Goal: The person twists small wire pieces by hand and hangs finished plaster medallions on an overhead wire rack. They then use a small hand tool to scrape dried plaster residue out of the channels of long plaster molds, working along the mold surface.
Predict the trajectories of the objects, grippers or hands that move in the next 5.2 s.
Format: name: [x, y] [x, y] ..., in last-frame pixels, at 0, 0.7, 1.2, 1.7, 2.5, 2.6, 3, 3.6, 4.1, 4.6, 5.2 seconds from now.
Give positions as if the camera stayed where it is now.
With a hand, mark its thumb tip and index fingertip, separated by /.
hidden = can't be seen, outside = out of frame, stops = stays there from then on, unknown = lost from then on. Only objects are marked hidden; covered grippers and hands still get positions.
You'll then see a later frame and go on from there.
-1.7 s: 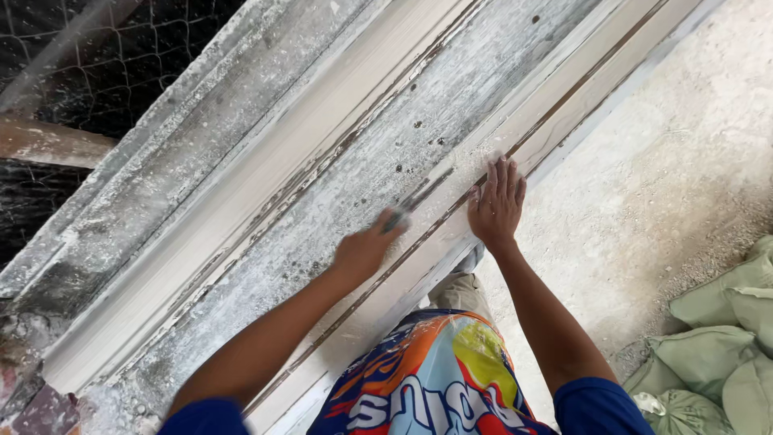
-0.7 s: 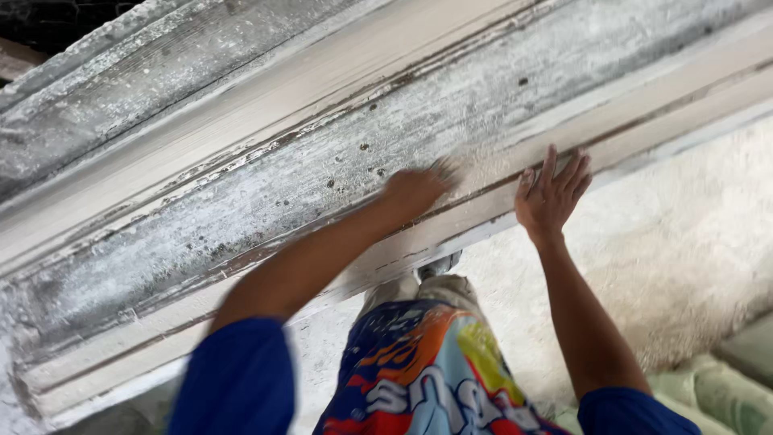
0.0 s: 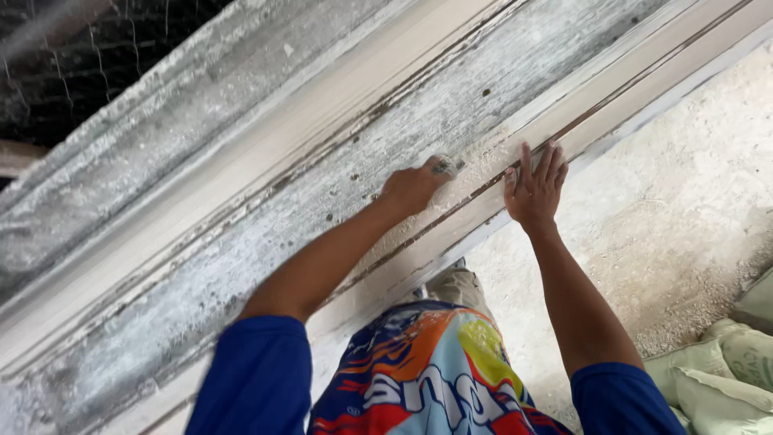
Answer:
small metal hand scraper: [444, 167] [506, 123] [502, 142] [440, 182] [527, 107] [571, 76] [484, 142] [541, 104] [616, 49] [671, 6] outside
left hand: [417, 189]/[447, 178] [483, 151]/[509, 138] [499, 156]/[508, 153] [418, 204]/[456, 183] [504, 131]/[545, 111] [551, 99]/[579, 87] [460, 166]/[502, 147] [516, 126]/[560, 106] [586, 76]/[628, 57] [664, 27]/[675, 15] [686, 4]/outside
right hand: [510, 168]/[526, 141] [506, 175]/[524, 148] [618, 89]/[631, 64] [618, 91]/[630, 64] [622, 92]/[634, 64] [622, 92]/[634, 65] [622, 93]/[635, 66] [725, 10]/outside [725, 9]/outside [723, 11]/outside [715, 21]/outside

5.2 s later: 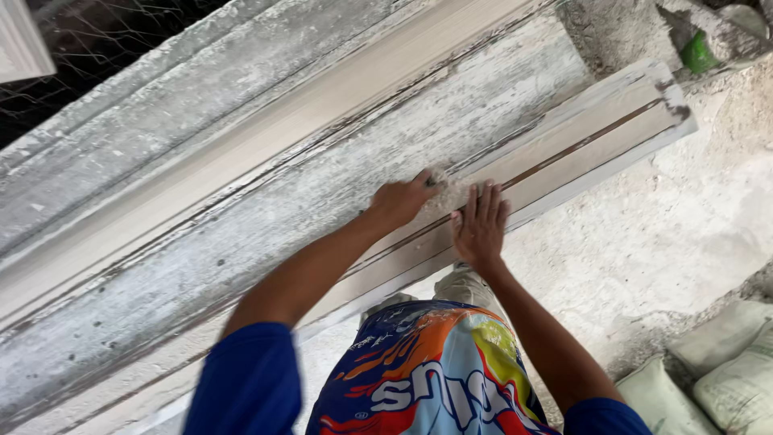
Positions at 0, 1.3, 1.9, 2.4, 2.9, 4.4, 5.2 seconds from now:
small metal hand scraper: [434, 180] [415, 210] [472, 175] [479, 160] [442, 182] [542, 129] [499, 151]
left hand: [420, 198]/[443, 190] [391, 228]/[418, 225] [462, 195]/[464, 194] [472, 182]/[494, 173] [423, 202]/[452, 192] [537, 149]/[531, 129] [485, 165]/[517, 154]
right hand: [454, 212]/[474, 186] [561, 161]/[582, 131] [563, 158]/[586, 128] [559, 154]/[582, 124] [556, 162]/[577, 134] [647, 95]/[632, 114] [646, 92]/[623, 121]

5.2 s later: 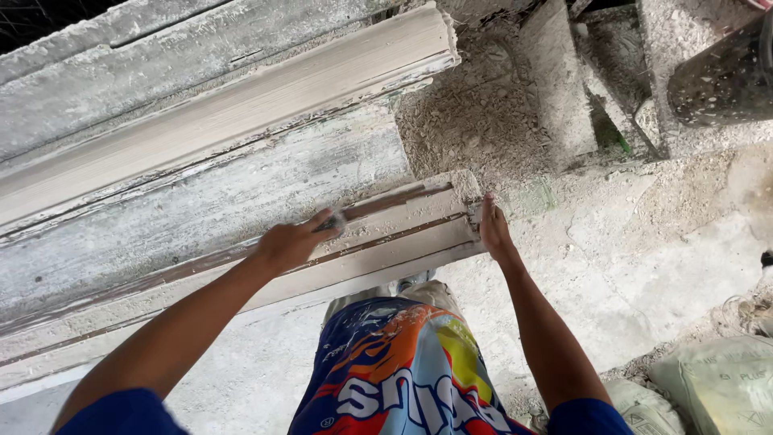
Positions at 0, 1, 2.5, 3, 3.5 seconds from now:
small metal hand scraper: [330, 222] [410, 193] [472, 219] [471, 236] [470, 243]
left hand: [313, 234]/[348, 228] [396, 213]/[415, 199] [487, 251]/[483, 220] [487, 262]/[483, 233] [481, 279]/[485, 248]
right hand: [489, 191]/[481, 207] [492, 190]/[485, 222] [487, 196]/[464, 219] [490, 191]/[466, 223] [490, 191]/[463, 225]

